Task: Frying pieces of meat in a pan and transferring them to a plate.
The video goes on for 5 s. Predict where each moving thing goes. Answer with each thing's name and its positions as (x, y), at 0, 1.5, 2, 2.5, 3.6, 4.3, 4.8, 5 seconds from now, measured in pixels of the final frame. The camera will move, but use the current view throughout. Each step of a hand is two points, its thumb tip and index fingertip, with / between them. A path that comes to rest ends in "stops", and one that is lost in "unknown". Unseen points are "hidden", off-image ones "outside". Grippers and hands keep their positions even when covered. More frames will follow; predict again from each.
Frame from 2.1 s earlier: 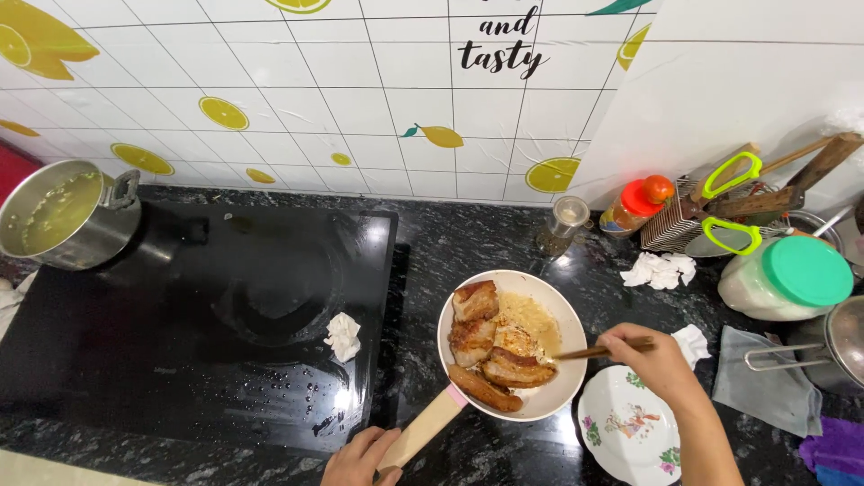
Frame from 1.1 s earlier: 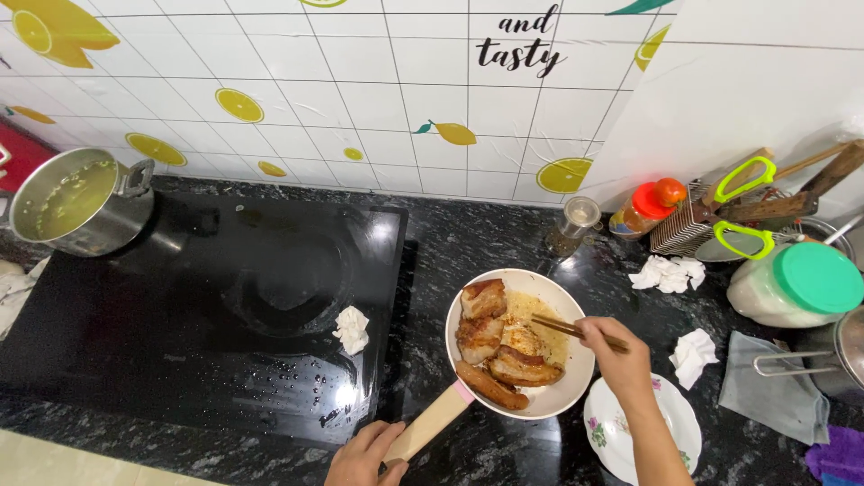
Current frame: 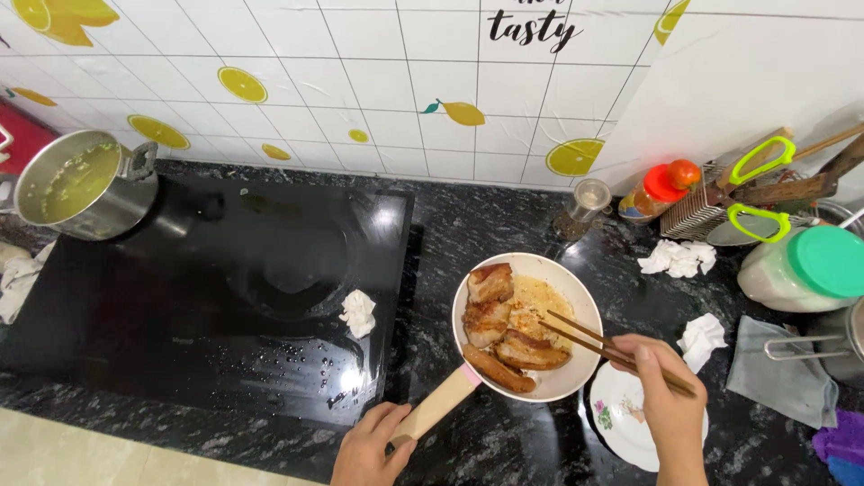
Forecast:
pair of wooden chopsticks: (616, 355) (595, 374) (586, 369) (579, 365) (583, 420) (538, 388) (518, 365) (555, 352)
long curved strip of fried pork: (497, 370) (497, 370) (497, 370) (497, 370) (497, 370) (494, 361) (491, 352) (503, 352)
left hand: (410, 444)/(405, 403) (424, 439)/(417, 410) (431, 439)/(424, 409) (434, 446)/(430, 416) (427, 438)/(420, 401) stops
right hand: (641, 344)/(619, 342) (623, 380)/(607, 374) unknown

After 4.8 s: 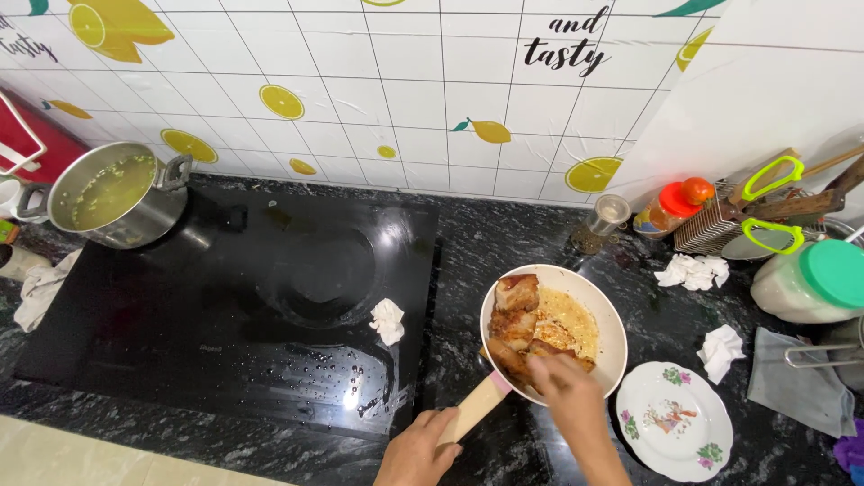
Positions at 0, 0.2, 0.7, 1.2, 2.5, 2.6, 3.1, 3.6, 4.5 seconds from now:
pair of wooden chopsticks: (543, 374) (577, 364) (609, 360) (607, 362) (603, 361) (603, 360) (604, 358) (606, 364) (752, 454)
long curved strip of fried pork: (513, 363) (523, 365) (547, 350) (548, 352) (548, 354) (547, 354) (546, 351) (547, 353) (686, 416)
right hand: (533, 363)/(534, 362) (597, 340)/(581, 352) (661, 346)/(628, 354) (658, 350)/(624, 357) (654, 345)/(621, 355) (654, 345)/(620, 355) (655, 344)/(623, 353) (656, 347)/(623, 355) (822, 472)/(774, 459)

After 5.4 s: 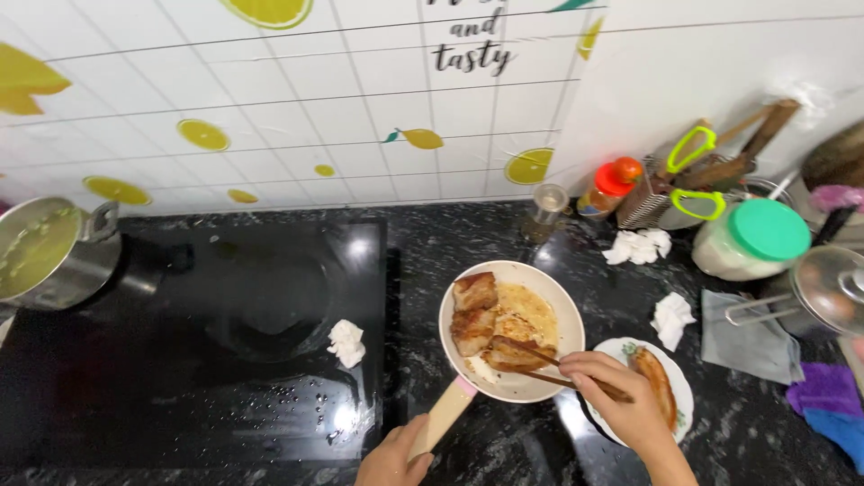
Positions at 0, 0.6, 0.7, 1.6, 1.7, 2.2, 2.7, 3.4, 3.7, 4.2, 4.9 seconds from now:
pair of wooden chopsticks: (564, 371) (501, 287) (499, 281) (548, 281) (546, 285) (536, 296) (523, 302) (536, 296) (551, 294) (564, 318) (572, 347)
squarish chunk of fried pork: (474, 292) (473, 290) (475, 290) (490, 290) (488, 290) (483, 296) (469, 302) (478, 292) (488, 282) (494, 307) (502, 329)
left hand: (426, 460)/(420, 412) (427, 456)/(423, 412) (428, 455)/(423, 413) (429, 452)/(428, 416) (428, 449)/(426, 413) (428, 440)/(426, 409) stops
right hand: (576, 379)/(566, 370) (509, 271)/(504, 267) (502, 266)/(499, 264) (569, 256)/(550, 275) (576, 260)/(553, 277) (565, 272)/(543, 287) (556, 278)/(533, 293) (567, 276)/(542, 289) (590, 278)/(560, 288) (601, 301)/(571, 311) (608, 329)/(576, 339)

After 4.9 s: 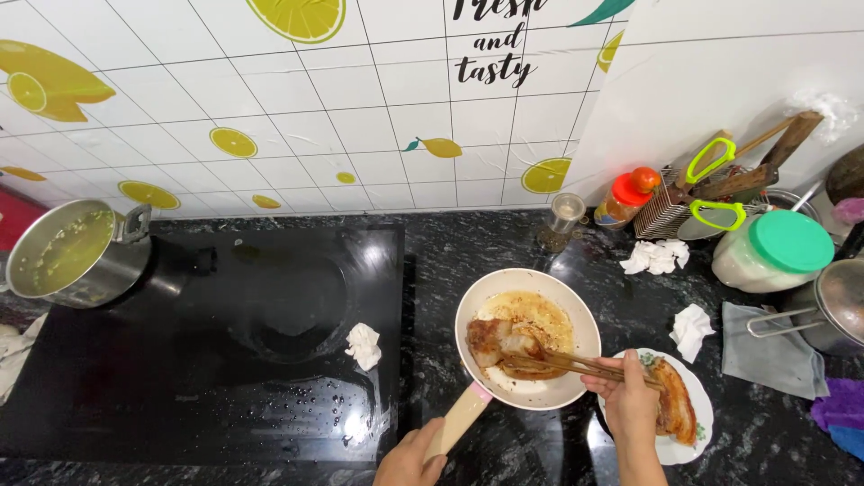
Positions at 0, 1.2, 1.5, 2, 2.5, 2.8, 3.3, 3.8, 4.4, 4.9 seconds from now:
pair of wooden chopsticks: (594, 369) (597, 371) (671, 391) (744, 474) (668, 475) outside (697, 467) (558, 363) (546, 330) (552, 305)
squarish chunk of fried pork: (520, 347) (527, 343) (589, 346) (670, 411) (664, 420) (659, 426) stops
browned chunk of fried pork: (487, 342) (487, 342) (487, 342) (487, 342) (487, 342) (487, 342) (487, 342) (487, 342) (495, 327) (494, 311)
right hand: (632, 352)/(598, 360) (643, 363)/(609, 368) (737, 394)/(692, 391) outside/(758, 474) (662, 476)/(666, 466) outside (711, 474)/(694, 459) (559, 378)/(551, 364) (544, 315)/(534, 315) (561, 282)/(546, 297)

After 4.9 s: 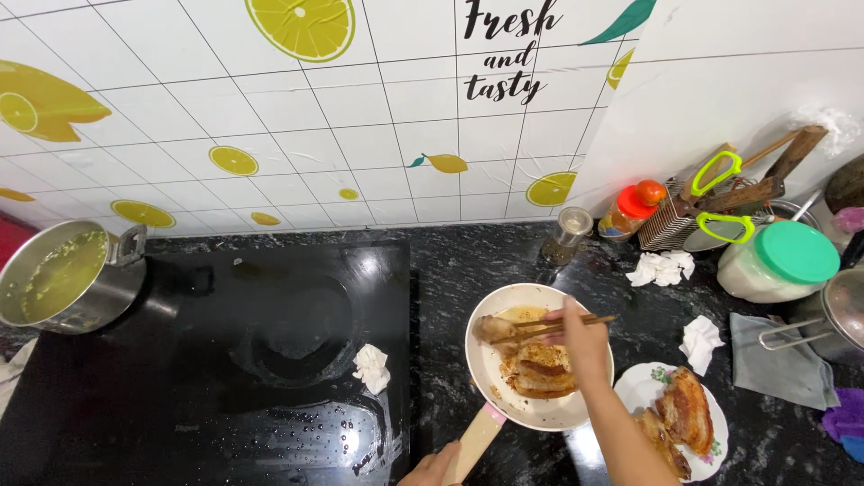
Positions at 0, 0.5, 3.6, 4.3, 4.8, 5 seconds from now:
pair of wooden chopsticks: (553, 325) (578, 333) (744, 478) (588, 418) (617, 389) (603, 385)
browned chunk of fried pork: (495, 331) (511, 331) (673, 405) stops
thick slice of fried pork belly: (543, 373) (543, 373) (543, 373) (537, 383) (532, 380) (527, 383)
left hand: (460, 485)/(452, 440) (459, 484)/(452, 439) outside/(436, 460) outside/(445, 445) stops
right hand: (563, 303)/(547, 318) (612, 309)/(583, 323) (737, 465)/(724, 452) (581, 413)/(576, 403) (637, 365)/(609, 381) (607, 360)/(590, 377)

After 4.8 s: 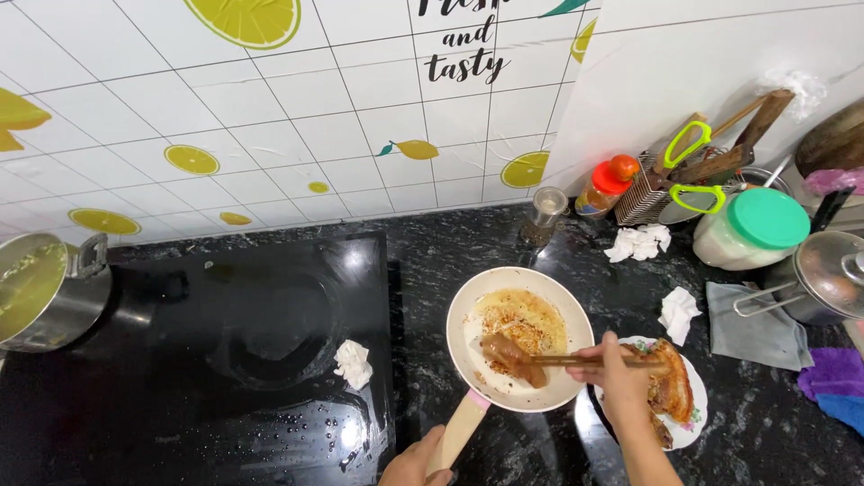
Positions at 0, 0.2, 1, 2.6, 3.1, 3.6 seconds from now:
pair of wooden chopsticks: (591, 360) (578, 358) (579, 337) (580, 338) (743, 411) outside
thick slice of fried pork belly: (513, 359) (508, 362) (512, 348) (518, 346) (648, 364) (691, 406)
right hand: (608, 335)/(584, 353) (580, 334)/(565, 351) (588, 312)/(569, 331) (596, 309)/(573, 327) (777, 400)/(729, 398) (822, 481)/(772, 461)

